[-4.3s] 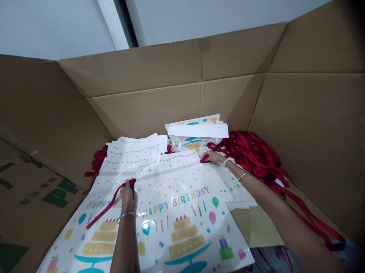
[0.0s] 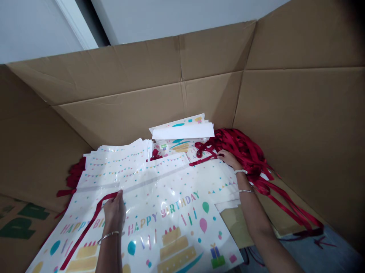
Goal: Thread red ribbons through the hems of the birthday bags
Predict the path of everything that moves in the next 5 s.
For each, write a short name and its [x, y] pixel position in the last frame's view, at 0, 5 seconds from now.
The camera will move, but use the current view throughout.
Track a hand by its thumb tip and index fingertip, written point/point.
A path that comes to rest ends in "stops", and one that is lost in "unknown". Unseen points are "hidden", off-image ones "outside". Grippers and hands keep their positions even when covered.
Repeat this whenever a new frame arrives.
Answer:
white Happy Birthday plastic bag: [165, 217] [119, 236]
red ribbon: [114, 196] [104, 193]
left hand: [123, 191]/[122, 200] [156, 175]/[154, 171]
right hand: [218, 156]/[216, 156] [167, 167]/[165, 167]

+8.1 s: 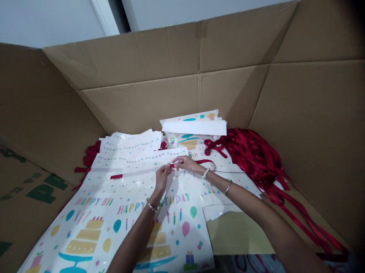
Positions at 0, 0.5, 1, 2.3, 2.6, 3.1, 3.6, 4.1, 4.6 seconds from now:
red ribbon: [201, 162] [204, 161] [195, 168] [193, 169] [192, 168] [192, 169] [192, 169] stops
thin metal threading rod: [221, 171] [223, 171] [227, 158] [223, 163] [223, 163] [224, 162] [223, 162] [222, 163] [220, 162]
left hand: [170, 163]/[172, 169] [173, 164]/[174, 167] [178, 181]/[178, 170] [178, 182]/[179, 171] [182, 173]/[182, 166] [186, 170]/[187, 169] [186, 169]/[187, 170] [185, 169]/[186, 169] [179, 176]/[184, 169]
right hand: [173, 166]/[172, 164] [176, 165]/[177, 168] [194, 166]/[196, 167] [195, 168]/[196, 171] stops

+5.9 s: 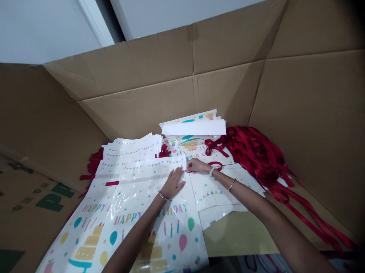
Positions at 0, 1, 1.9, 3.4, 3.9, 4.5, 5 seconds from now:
red ribbon: [193, 171] [192, 170] [200, 166] [194, 167] stops
right hand: [185, 171]/[188, 171] [195, 169]/[196, 171] [208, 169]/[204, 170] [194, 166]/[196, 165] stops

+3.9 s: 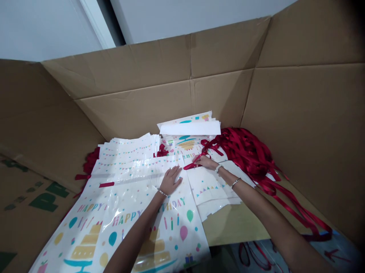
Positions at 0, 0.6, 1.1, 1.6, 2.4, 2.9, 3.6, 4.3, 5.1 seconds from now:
red ribbon: [190, 165] [190, 166] [191, 166] [194, 163] [194, 163] [191, 158] [190, 159] [187, 161] [188, 166]
thin metal threading rod: [219, 162] [220, 162] [220, 162] [218, 164] [215, 164] [212, 165] [213, 166] [217, 167] [213, 163]
left hand: [181, 178]/[183, 168] [181, 178]/[183, 168] [181, 178]/[183, 168] [181, 178]/[183, 169] [184, 166]/[185, 166] [182, 164]/[183, 165] [177, 180]/[185, 173] [180, 179]/[185, 173] [181, 182]/[184, 173]
right hand: [192, 164]/[194, 162] [192, 166]/[192, 164] [194, 165]/[193, 163] [193, 166]/[191, 166] [191, 167]/[189, 171] [187, 176]/[185, 177] [185, 178]/[182, 177] [198, 167]/[196, 167] [196, 166]/[195, 168]

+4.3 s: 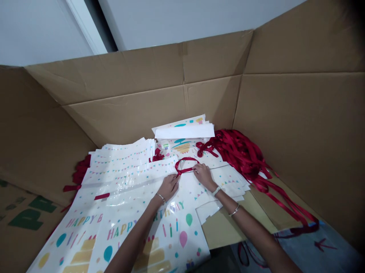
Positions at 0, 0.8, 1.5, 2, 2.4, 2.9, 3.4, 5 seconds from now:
red ribbon: [184, 165] [184, 169] [183, 169] [184, 171] [183, 170] [183, 171] [181, 173] [181, 170]
thin metal threading rod: [213, 168] [209, 165] [200, 167] [194, 168] [193, 168] [193, 168] hidden hidden
left hand: [177, 184]/[182, 176] [179, 186]/[181, 177] [178, 185]/[180, 177] [178, 185]/[180, 177] [177, 185]/[180, 177] [178, 185]/[180, 177] [179, 186]/[182, 178] [174, 174]/[178, 169]
right hand: [195, 170]/[193, 170] [192, 169]/[191, 171] [188, 169]/[188, 171] [192, 168]/[190, 169] [195, 167]/[194, 169] [196, 171]/[192, 168] [189, 175]/[183, 171] [181, 177]/[182, 179]

